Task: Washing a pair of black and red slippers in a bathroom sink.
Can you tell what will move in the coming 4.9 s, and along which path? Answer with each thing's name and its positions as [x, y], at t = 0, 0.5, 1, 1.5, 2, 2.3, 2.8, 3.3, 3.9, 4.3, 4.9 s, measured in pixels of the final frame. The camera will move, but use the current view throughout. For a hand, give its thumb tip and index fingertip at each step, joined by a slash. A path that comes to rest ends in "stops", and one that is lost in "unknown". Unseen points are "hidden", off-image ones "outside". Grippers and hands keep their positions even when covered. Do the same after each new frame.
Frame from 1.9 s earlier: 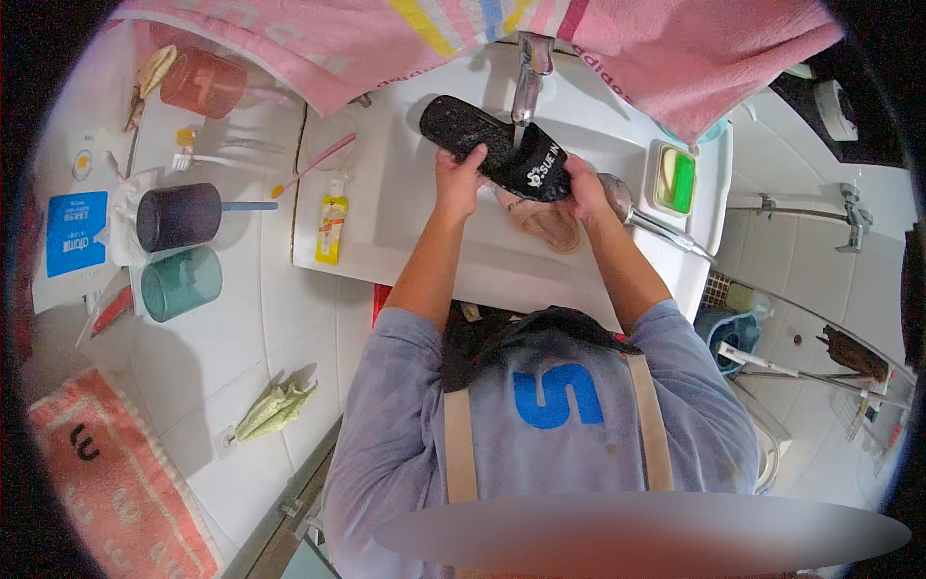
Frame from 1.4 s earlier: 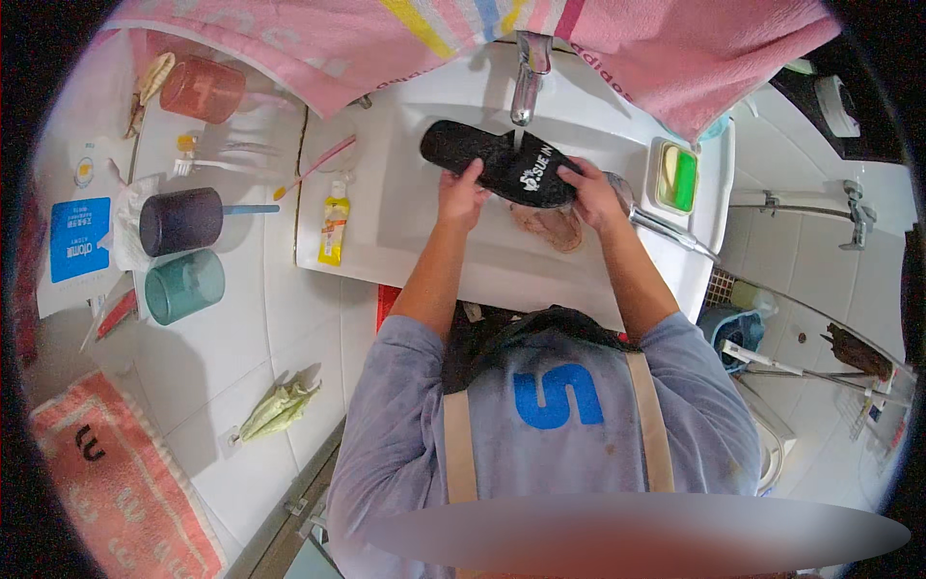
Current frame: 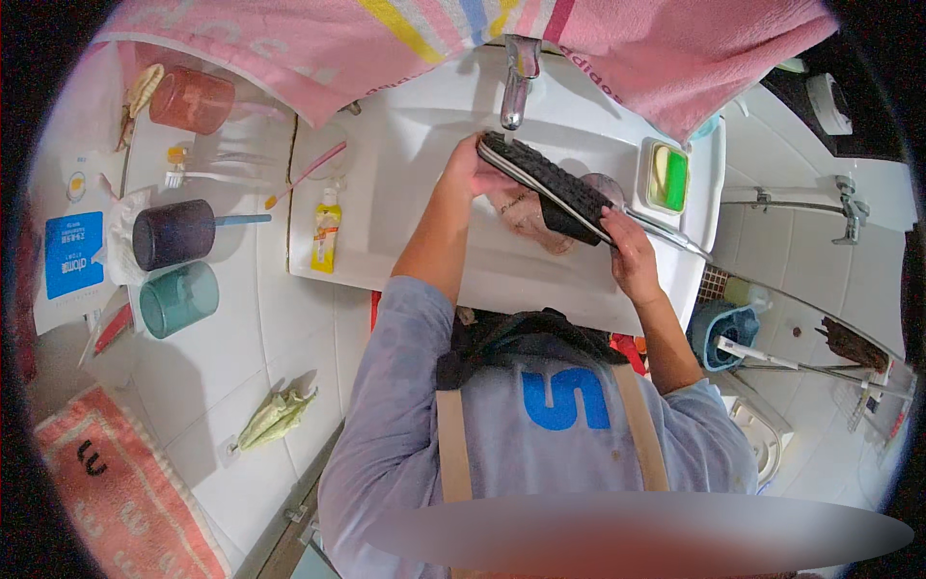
black slipper with white lettering: [547, 185] [548, 172] [529, 178] [514, 172] [456, 158] [459, 156] [456, 155] stops
left hand: [491, 134]/[513, 139] [478, 144]/[490, 128] [516, 167]/[484, 144] [457, 143]/[443, 135] [476, 170]/[468, 156] [485, 172]/[475, 157] [481, 169]/[472, 155] stops
right hand: [614, 241]/[604, 219] [618, 205]/[633, 172] [580, 195]/[585, 166] [582, 190]/[579, 164] [522, 162]/[522, 144] [514, 173]/[525, 146] [509, 168]/[519, 142] [508, 162]/[516, 140] stops

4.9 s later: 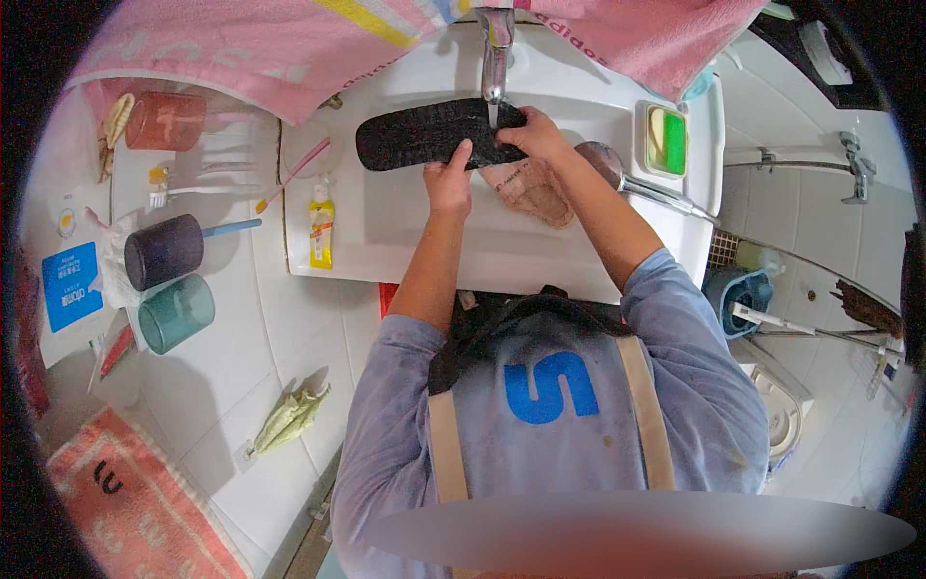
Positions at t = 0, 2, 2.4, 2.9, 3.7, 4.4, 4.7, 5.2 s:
black slipper with white lettering: [441, 133] [422, 155] [437, 156] [423, 151] [446, 130] [504, 126] [475, 129] [510, 144]
left hand: [467, 144]/[456, 132] [460, 159]/[449, 142] [468, 167]/[457, 150] [447, 164]/[440, 151] [440, 141]/[420, 134] [484, 118]/[437, 92] [571, 165]/[554, 121] [447, 125]/[423, 119]
right hand: [499, 137]/[510, 119] [458, 138]/[473, 106] [442, 146]/[451, 110] [458, 176]/[454, 135] [519, 124]/[507, 112] [566, 138]/[553, 125] [560, 148]/[548, 135] [588, 160]/[576, 144]

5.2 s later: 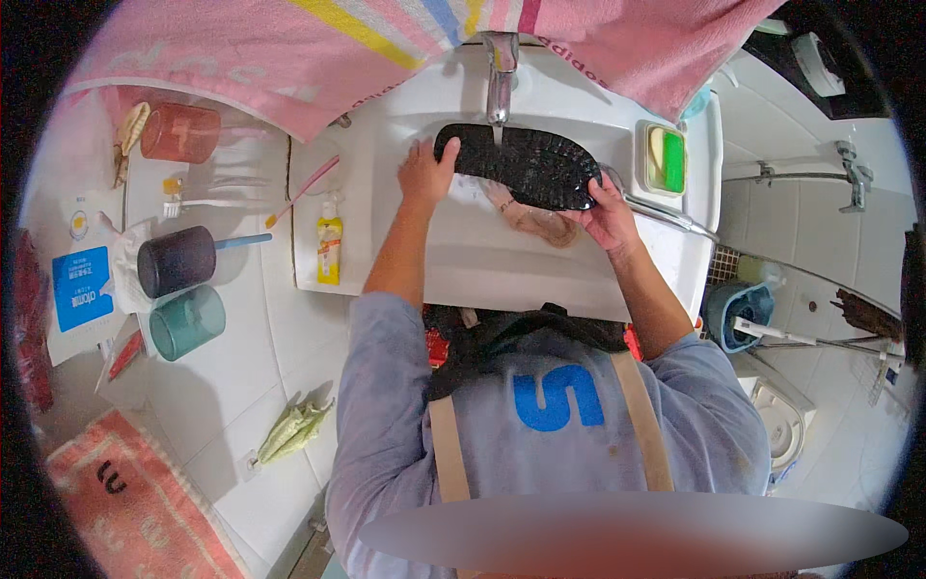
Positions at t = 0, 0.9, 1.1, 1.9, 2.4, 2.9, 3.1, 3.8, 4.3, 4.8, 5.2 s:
black slipper with white lettering: [518, 164] [455, 160] [487, 165] [517, 168] [449, 163] [473, 161] [465, 162] [497, 162] [494, 158] stops
left hand: [457, 144]/[434, 137] [382, 168]/[382, 161] [401, 172]/[416, 165] [439, 156]/[447, 154] [368, 169]/[370, 166] [396, 168]/[397, 164] [389, 167]/[385, 160] [510, 154]/[425, 147] [501, 156]/[438, 139] [498, 154]/[435, 129] [498, 159]/[433, 133]
right hand: [593, 181]/[582, 164] [525, 150]/[519, 150] [556, 154]/[550, 152] [593, 171]/[586, 169] [521, 158]/[512, 153] [543, 161]/[535, 149] [536, 166]/[529, 151] [565, 176]/[560, 157] stops

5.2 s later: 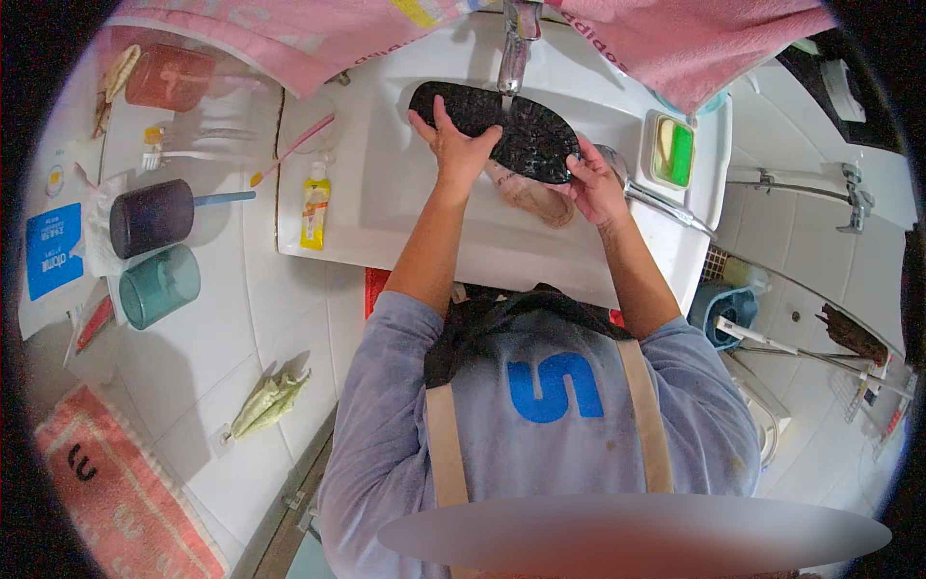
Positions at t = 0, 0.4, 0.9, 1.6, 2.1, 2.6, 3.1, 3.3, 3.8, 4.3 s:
black slipper with white lettering: [495, 127] [512, 135] [571, 146] [554, 128] [518, 137] [467, 135] [505, 136] [545, 141] [416, 178] [382, 310]
pink slipper: [530, 194] [530, 194] [530, 194] [530, 194] [530, 194] [530, 194] [530, 194] [530, 194] [530, 194] [521, 177]
left hand: [500, 132]/[433, 99] [489, 133]/[424, 113] [482, 122]/[492, 118] [497, 97]/[486, 94] [463, 128]/[470, 114] [411, 143]/[415, 128] [443, 151]/[444, 147] [487, 153]/[467, 138] [388, 182]/[399, 173] [361, 311]/[357, 308]
right hand: [570, 157]/[565, 137] [595, 162]/[586, 141] [645, 179]/[640, 156] [616, 169]/[617, 150] [597, 177]/[593, 144] [534, 135]/[532, 115] [573, 130]/[568, 115] [610, 143]/[607, 126] [582, 149]/[568, 132] [537, 177]/[540, 160]

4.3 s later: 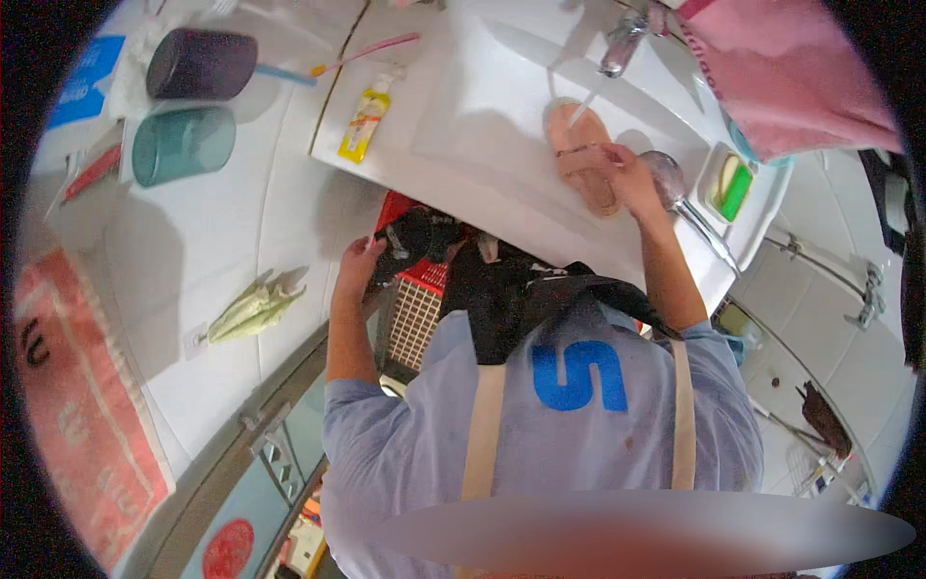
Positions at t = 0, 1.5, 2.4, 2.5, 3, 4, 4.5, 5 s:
pink slipper: [583, 156] [559, 144] [563, 143] [560, 144] [558, 143] [546, 151] [541, 154] [541, 161]
left hand: [380, 237]/[375, 233] [564, 162]/[543, 109] [562, 115]/[564, 92] [567, 122]/[573, 100] [565, 107]/[556, 104] [548, 124]/[543, 114] [547, 119]/[540, 117] [535, 137]/[526, 137]
right hand: [599, 162]/[605, 148] [554, 98]/[554, 94] [570, 145]/[586, 124] [552, 156]/[571, 128] [567, 143]/[576, 119] [557, 144]/[571, 133] [558, 130]/[561, 134] [535, 147]/[541, 142]

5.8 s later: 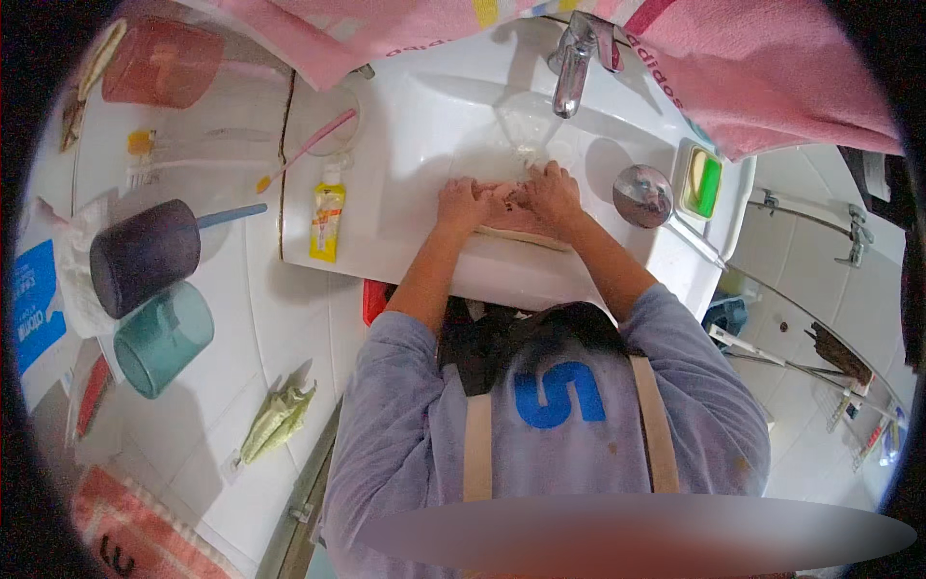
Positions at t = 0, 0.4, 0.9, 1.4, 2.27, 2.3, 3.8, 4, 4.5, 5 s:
pink slipper: [509, 211] [509, 213] [514, 216] [526, 210] [480, 202] [474, 205] [485, 211] stops
left hand: [483, 195]/[470, 185] [483, 192]/[467, 184] [492, 200]/[473, 188] [493, 190]/[483, 179] [442, 173]/[440, 178] [438, 177]/[436, 181] [506, 179]/[490, 159] [523, 170]/[519, 162] [518, 166]/[513, 150] [518, 169]/[512, 145]
right hand: [525, 191]/[530, 173] [521, 192]/[533, 167] [529, 189]/[538, 169] [534, 181]/[542, 165] [534, 156]/[542, 146] [526, 156]/[535, 146] [539, 160]/[539, 158] [535, 170]/[538, 167] [530, 177]/[534, 173] [532, 170]/[536, 145]

